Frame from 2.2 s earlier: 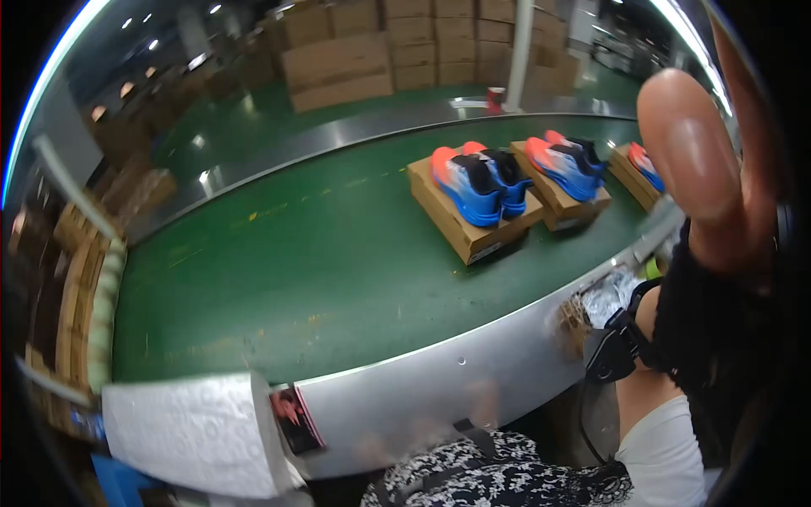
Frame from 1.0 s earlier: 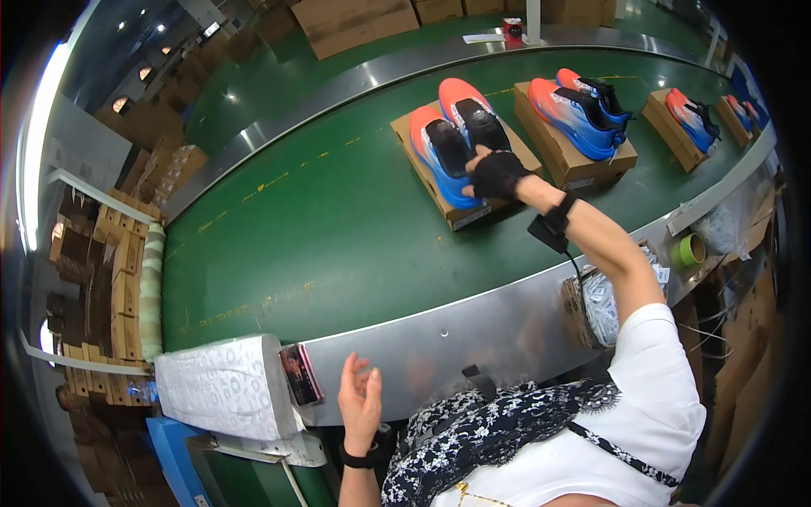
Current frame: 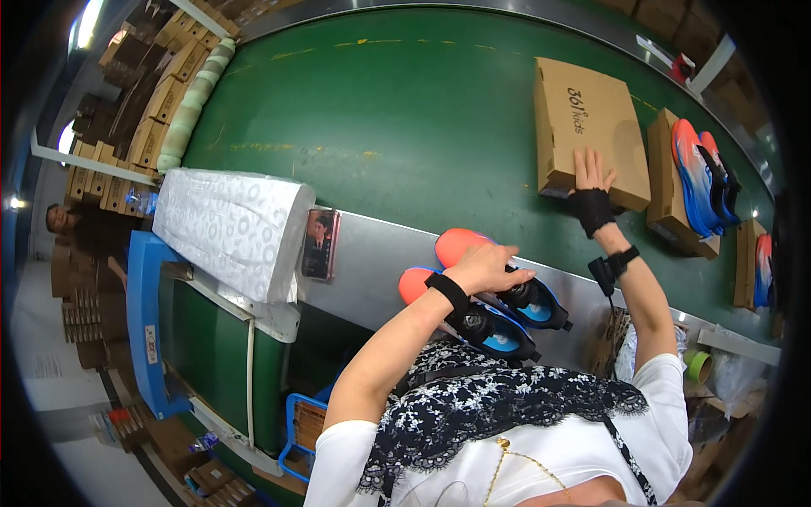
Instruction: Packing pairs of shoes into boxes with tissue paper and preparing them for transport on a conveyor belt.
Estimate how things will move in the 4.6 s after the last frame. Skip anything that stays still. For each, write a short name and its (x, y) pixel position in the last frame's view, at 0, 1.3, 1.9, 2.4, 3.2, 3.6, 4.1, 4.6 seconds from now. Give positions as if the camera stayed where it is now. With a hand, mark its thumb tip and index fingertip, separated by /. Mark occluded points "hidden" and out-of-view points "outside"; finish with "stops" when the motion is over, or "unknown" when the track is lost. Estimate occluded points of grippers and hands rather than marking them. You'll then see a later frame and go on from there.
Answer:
brown cardboard shoebox: (588, 132) (480, 154) stops
small white desiccant packet: hidden (690, 334) (475, 215) (458, 211) (445, 216) (445, 216) hidden hidden
patterned white tissue sheet: hidden (231, 227) (234, 226) (182, 189) (534, 124) (547, 150) (529, 158) (568, 172)
left hand: (528, 274)/(511, 256) (266, 226)/(265, 217) (260, 240)/(254, 236) (141, 216)/(150, 207) (454, 198)/(450, 154) (398, 145)/(383, 142) (382, 169)/(388, 183) (413, 186)/(421, 205)
right hand: (576, 190)/(576, 152) (695, 335)/(691, 329) (478, 250)/(479, 214) (467, 256)/(458, 216) (700, 193)/(710, 200) (720, 248)/(727, 261) (633, 230)/(650, 200) (499, 362)/(510, 357)

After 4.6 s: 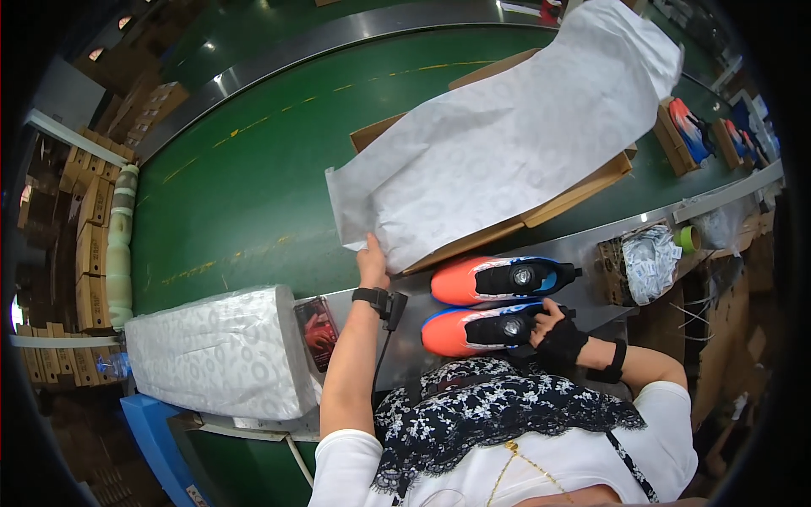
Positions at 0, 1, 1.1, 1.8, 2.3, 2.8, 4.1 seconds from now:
orange and blue sneaker: (502, 279) (502, 279) (502, 279) (500, 294) (465, 294) (389, 175) hidden
brown cardboard shoebox: (494, 228) (494, 228) (494, 228) (494, 228) (494, 228) (494, 228) (358, 236)
patterned white tissue sheet: (501, 152) (476, 151) (471, 157) (453, 167) (453, 167) (453, 167) hidden
left hand: (368, 231)/(381, 244) (447, 213)/(437, 209) (452, 230)/(442, 225) (494, 313)/(480, 266) (432, 328)/(413, 285) (375, 179)/(385, 182) (369, 246)/(389, 238)
right hand: (528, 340)/(535, 331) (488, 223)/(478, 191) (527, 208)/(522, 179) (560, 276)/(552, 281) (534, 265)/(505, 261) (514, 277)/(503, 266) (500, 217)/(462, 196)

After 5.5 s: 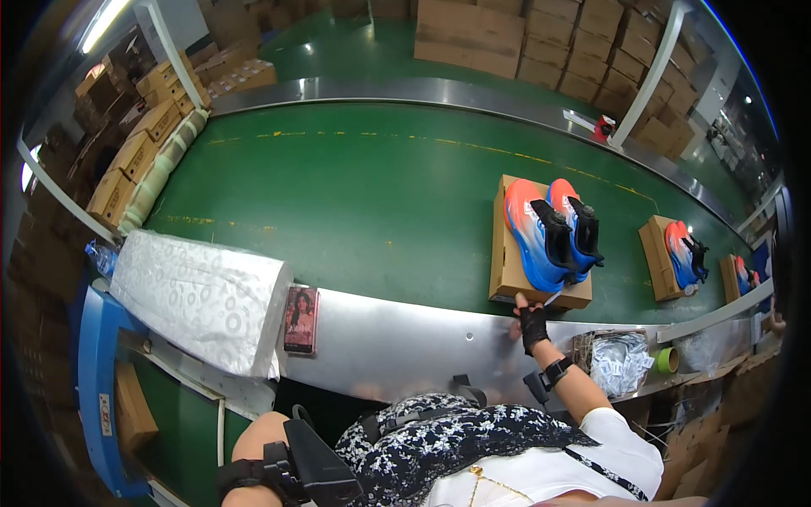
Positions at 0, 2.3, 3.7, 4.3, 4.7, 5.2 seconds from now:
orange and blue sneaker: (535, 236) (535, 236) (535, 236) (535, 236) (535, 236) (468, 233)
orange and blue sneaker: (575, 226) (575, 226) (575, 226) (546, 224) (522, 224) (518, 211)
right hand: (515, 296)/(518, 301) (501, 338)/(509, 319) (515, 222)/(510, 208) (538, 205)/(536, 197) (533, 209)/(534, 200) (501, 231)/(504, 200)

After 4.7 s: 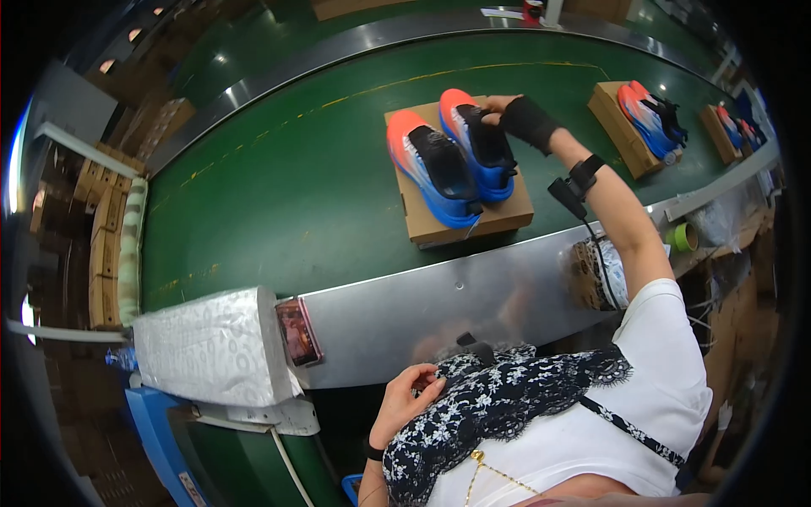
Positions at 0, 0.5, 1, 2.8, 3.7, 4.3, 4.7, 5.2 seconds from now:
orange and blue sneaker: (431, 169) (424, 177) (443, 314) (473, 337) stops
orange and blue sneaker: (478, 143) (469, 132) (426, 257) (449, 291) stops
small white desiccant packet: hidden hidden hidden hidden hidden (619, 165) (384, 161) hidden
patterned white tissue sheet: hidden hidden hidden (212, 349) (213, 347) (184, 336) (253, 249) (390, 145)
left hand: (443, 381)/(436, 369) (453, 372)/(445, 362) (414, 310)/(402, 295) (404, 268)/(384, 250) (259, 347)/(241, 340) (151, 350)/(160, 352) (245, 182)/(250, 187) (396, 227)/(372, 184)
right hand: (487, 122)/(485, 112) (465, 157)/(455, 125) (495, 290)/(470, 281) (641, 243)/(644, 238) (657, 230)/(656, 233) (622, 159)/(627, 150) (382, 267)/(363, 180) (569, 104)/(571, 98)

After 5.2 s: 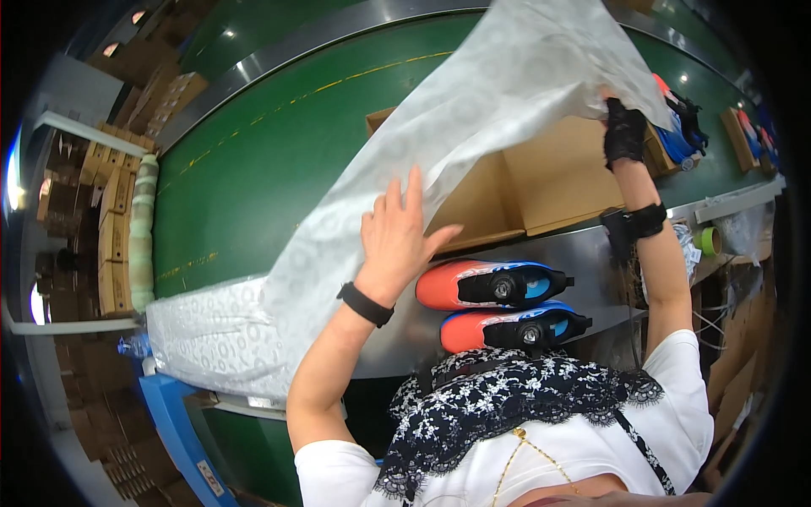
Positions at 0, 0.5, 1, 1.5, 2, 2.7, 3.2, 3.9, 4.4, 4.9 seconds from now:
orange and blue sneaker: (513, 331) (513, 331) (513, 331) (513, 331) (513, 331) (495, 329) (462, 163) (420, 250) hidden hidden
orange and blue sneaker: (492, 285) (492, 285) (492, 285) (492, 285) (492, 285) (492, 285) (492, 285) (492, 285) (505, 287) (472, 233)
patterned white tissue sheet: (444, 139) (495, 149) (504, 153) (523, 155) (486, 165) (457, 168) (504, 164) (465, 159) (476, 165) (465, 146)
left hand: (440, 219)/(417, 175) (380, 211)/(372, 211) (323, 211)/(312, 227) (333, 215)/(334, 218) (310, 210)/(311, 215) (298, 198)/(305, 218) (298, 204)/(303, 225) (434, 210)/(422, 179) (444, 268)/(431, 252) (430, 278)/(401, 235)
right hand: (602, 106)/(604, 100) (682, 163)/(690, 153) (683, 177)/(691, 192) (617, 174)/(623, 142) (621, 140)/(645, 124) (537, 353)/(546, 348) (481, 197)/(482, 198) (503, 206)/(504, 174) (542, 312)/(552, 299) (504, 274)/(505, 251)

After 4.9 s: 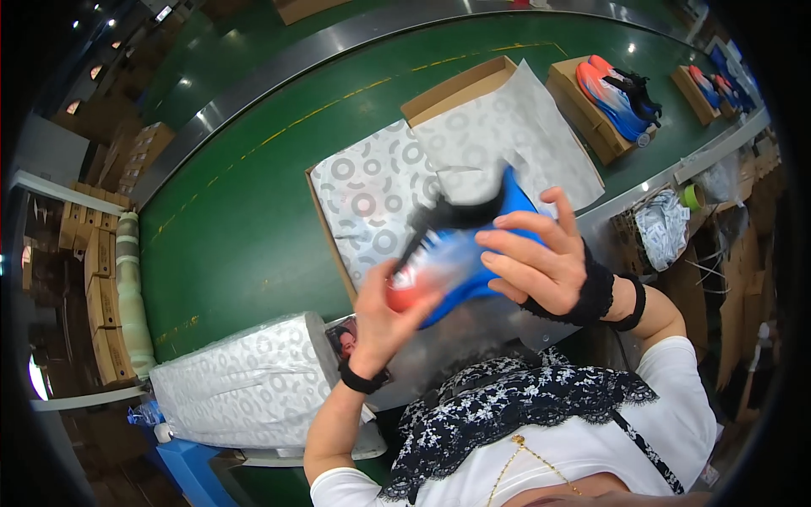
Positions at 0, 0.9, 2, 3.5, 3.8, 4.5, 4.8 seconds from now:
orange and blue sneaker: (466, 247) (441, 171) hidden hidden hidden hidden hidden
brown cardboard shoebox: (431, 177) (450, 170) (387, 249) (242, 490) hidden hidden hidden
patterned white tissue sheet: (444, 165) (444, 136) hidden hidden hidden hidden hidden
left hand: (435, 296)/(399, 258) (394, 202)/(401, 202) (357, 315)/(379, 300) (475, 328)/(433, 289) stops
right hand: (505, 282)/(501, 261) (515, 213)/(517, 191) (531, 234)/(521, 201) (527, 244)/(532, 216) unknown

